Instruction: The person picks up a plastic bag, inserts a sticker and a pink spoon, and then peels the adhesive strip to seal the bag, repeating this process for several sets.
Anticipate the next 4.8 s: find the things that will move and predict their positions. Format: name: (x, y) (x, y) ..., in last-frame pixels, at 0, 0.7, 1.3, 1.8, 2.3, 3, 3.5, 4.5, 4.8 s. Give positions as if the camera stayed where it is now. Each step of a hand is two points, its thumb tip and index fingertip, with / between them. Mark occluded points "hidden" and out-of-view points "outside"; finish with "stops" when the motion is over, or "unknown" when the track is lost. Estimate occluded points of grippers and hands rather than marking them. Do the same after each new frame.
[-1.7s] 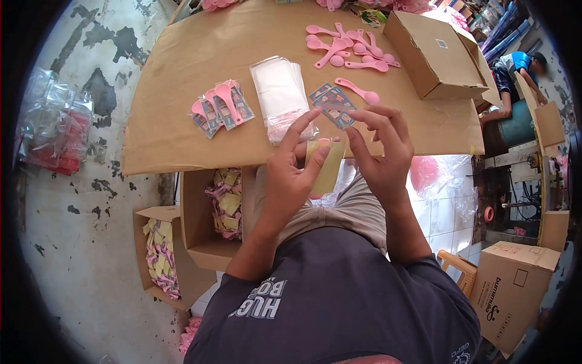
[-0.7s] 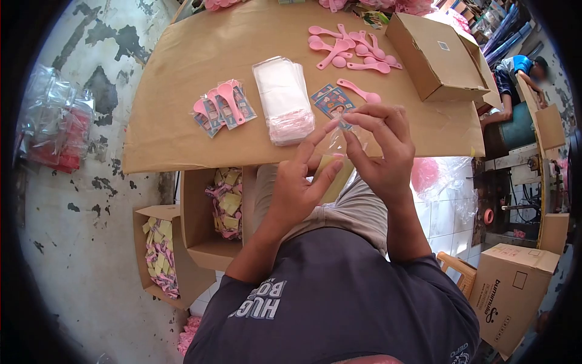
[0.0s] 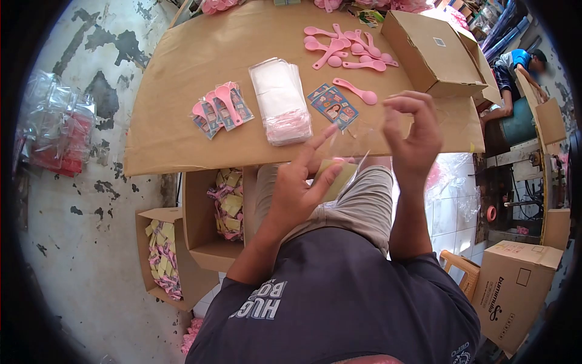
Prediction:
clear packet with pink spoon and sticker: (338, 176) (300, 150) (337, 159) (326, 164) (323, 164) (320, 150) (222, 106) (203, 101) (203, 101)
left hand: (337, 165)/(328, 128) (295, 138)/(294, 127) (329, 146)/(328, 136) (314, 148)/(316, 135) (299, 151)/(302, 145) (320, 158)/(320, 137) (225, 121)/(223, 104) (252, 97)/(245, 100) (264, 98)/(257, 106)
right hand: (389, 109)/(392, 103) (408, 226)/(411, 218) (371, 162)/(370, 148) (343, 141)/(338, 138) (348, 142)/(336, 145) (332, 154)/(340, 140) (345, 144)/(352, 135) (351, 110)/(362, 100) (350, 136)/(357, 120)

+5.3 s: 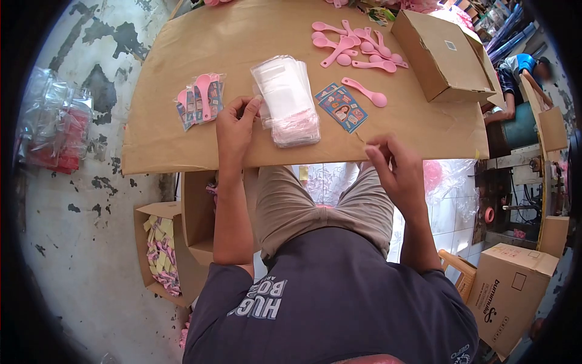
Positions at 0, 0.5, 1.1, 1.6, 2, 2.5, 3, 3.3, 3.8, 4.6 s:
clear plastic bag: (276, 96) (258, 94) (240, 100) (254, 96) (271, 96) (268, 100) (284, 108) (301, 124) (315, 120) (306, 136)
blue sticker sheet: (345, 109) (345, 109) (342, 103) (354, 89) (334, 117) (334, 118) (324, 126) (324, 128) (318, 118) (297, 128)
left hand: (258, 96)/(261, 103) (261, 94)/(256, 104) (246, 98)/(246, 97) (265, 100)/(264, 96) (280, 96)/(277, 92) (284, 101)/(278, 95) (297, 108)/(296, 100) (316, 114)/(315, 106) (334, 123)/(328, 97) (307, 113)/(305, 82)
right hand: (367, 152)/(371, 148) (299, 134)/(303, 113) (345, 113)/(364, 102) (364, 98)/(368, 93) (344, 126)/(341, 123) (342, 129)/(340, 129) (335, 135)/(333, 134) (340, 133)/(341, 131) (338, 125)/(338, 123) (319, 135)/(335, 135)

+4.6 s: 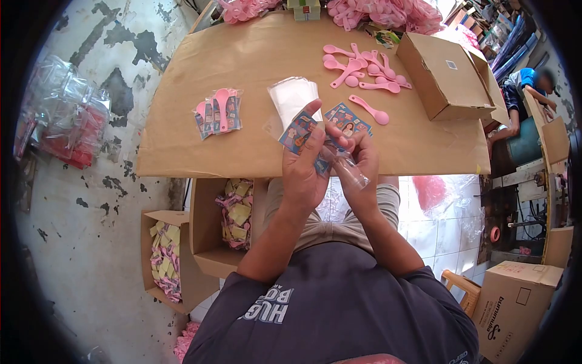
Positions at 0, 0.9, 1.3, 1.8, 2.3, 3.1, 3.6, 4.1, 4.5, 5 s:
clear plastic bag: (315, 147) (255, 141) (252, 136) (293, 135) (319, 149) (311, 151) (332, 158) (334, 162) (335, 173) (350, 174)
blue sticker sheet: (306, 141) (255, 139) (248, 134) (282, 128) (318, 146) (305, 146) (332, 158) (333, 166) (333, 176) (348, 178)
pink plastic spoon: (370, 109) (356, 134) (348, 148) (313, 148) (317, 137) (304, 137) (332, 148) (334, 190) hidden hidden
left hand: (316, 127)/(315, 99) (231, 123)/(244, 109) (219, 125)/(234, 104) (256, 119)/(273, 99) (307, 124)/(321, 110) (302, 124)/(316, 113) (322, 127)/(346, 122) (338, 145)/(339, 125) (341, 158)/(332, 121) (351, 166)/(346, 130)
right hand: (326, 148)/(341, 149) (363, 93)/(358, 83) (376, 133)/(382, 126) (353, 155)/(353, 152) (340, 160)/(352, 153) (341, 183)/(336, 174) (352, 159)/(341, 147) (351, 151)/(360, 123) (350, 132)/(351, 117) (386, 121)/(387, 116)

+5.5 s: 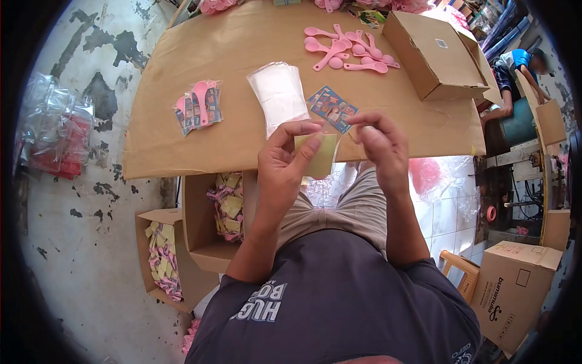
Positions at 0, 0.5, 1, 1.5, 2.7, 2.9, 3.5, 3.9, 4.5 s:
clear plastic bag: (318, 154) (323, 158) (336, 165) (295, 126) (230, 95) stops
blue sticker sheet: (317, 155) (323, 159) (337, 166) (294, 126) (229, 97) stops
pink plastic spoon: hidden (329, 183) (343, 192) hidden (230, 93) stops
clear plastic bag: hidden hidden hidden hidden (254, 82) (248, 91) (233, 100) (231, 105) (263, 110)
blue sticker sheet: (335, 109) (335, 109) (335, 109) (335, 109) (345, 100) (349, 97) (289, 112) (313, 101) (326, 123)
left hand: (315, 135)/(315, 125) (305, 140)/(311, 125) (315, 148)/(312, 141) (282, 142)/(278, 119) (255, 102)/(255, 103) (249, 102)/(249, 102) (231, 100)/(237, 101) (235, 106)/(232, 99) (272, 106)/(271, 98)
right hand: (366, 129)/(360, 125) (344, 131)/(339, 129) (355, 141)/(353, 140) (333, 147)/(342, 121) (351, 103)/(360, 106) (357, 98)/(361, 102) (304, 105)/(309, 104) (324, 108)/(324, 107) (338, 128)/(334, 129)

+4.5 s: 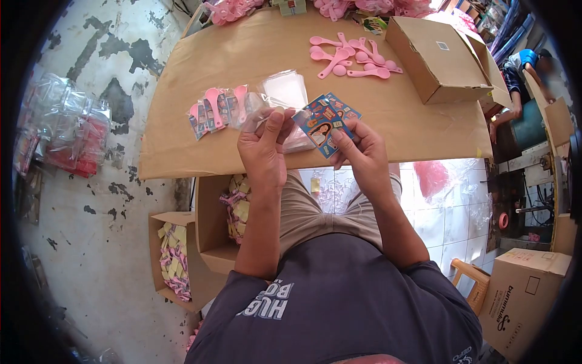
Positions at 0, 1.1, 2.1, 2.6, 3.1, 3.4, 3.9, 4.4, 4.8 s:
clear plastic bag: (266, 116) (293, 126) (248, 143) (243, 161) (242, 163) (238, 165) (238, 165) (238, 165) (232, 153)
blue sticker sheet: (324, 126) (297, 128) (242, 142) (239, 158) (236, 161) (232, 164) (232, 165) (231, 165) (226, 151)
pink plastic spoon: hidden hidden hidden hidden hidden hidden hidden (384, 88) (332, 156)
bunch of pink plastic spoons: (355, 56) (355, 56) (355, 56) (351, 55) (370, 76) (371, 75) (373, 73) (372, 79) (372, 79)
left hand: (274, 111)/(274, 104) (310, 126)/(308, 106) (226, 119)/(230, 105) (223, 143)/(229, 127) (221, 147)/(228, 133) (218, 150)/(223, 136) unknown
right hand: (336, 131)/(333, 132) (318, 130)/(319, 130) (328, 131)/(335, 125) (320, 61)/(320, 37) (350, 80)/(351, 59) (362, 87)/(366, 72) (354, 96)/(352, 91) (379, 83)/(379, 75) (359, 150)/(365, 147)

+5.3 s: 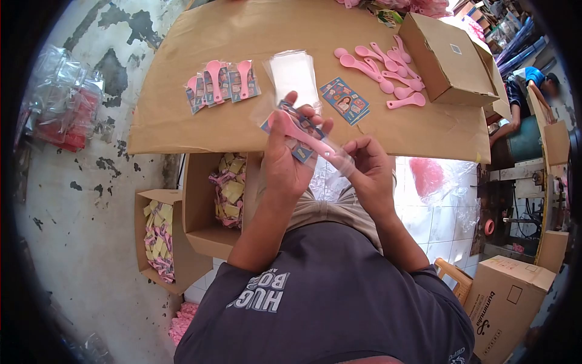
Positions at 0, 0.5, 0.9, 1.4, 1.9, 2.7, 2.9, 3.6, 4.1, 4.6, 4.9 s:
clear plastic bag: (300, 136) (295, 138) (308, 149) (333, 153) (331, 162) (328, 156) (328, 153) (325, 159) (331, 166) (290, 115) (232, 77)
blue sticker sheet: (293, 133) (295, 137) (309, 149) (332, 158) (329, 167) (326, 159) (328, 153) (325, 160) (331, 166) (290, 117) (232, 80)
pink plastic spoon: (305, 136) (291, 129) (307, 138) (328, 183) (318, 193) (320, 182) (324, 174) (322, 182) (330, 193) (291, 109) (231, 72)
left hand: (268, 112)/(289, 93) (289, 114)/(306, 100) (299, 117)/(332, 110) (332, 140)/(332, 116) (333, 153)/(327, 113) (328, 145)/(330, 129) (324, 139)/(328, 128) (307, 144)/(311, 132) (313, 150)/(310, 142) (291, 124)/(289, 107) (242, 89)/(242, 78)
right hand: (336, 156)/(343, 148) (331, 174)/(330, 164) (333, 158)/(318, 144) (343, 148)/(353, 117) (345, 124)/(345, 109) (443, 114)/(447, 110) (380, 140)/(374, 129) (347, 138)/(343, 137) (349, 151)/(349, 149) (353, 145)/(356, 136) (372, 134)/(373, 133)

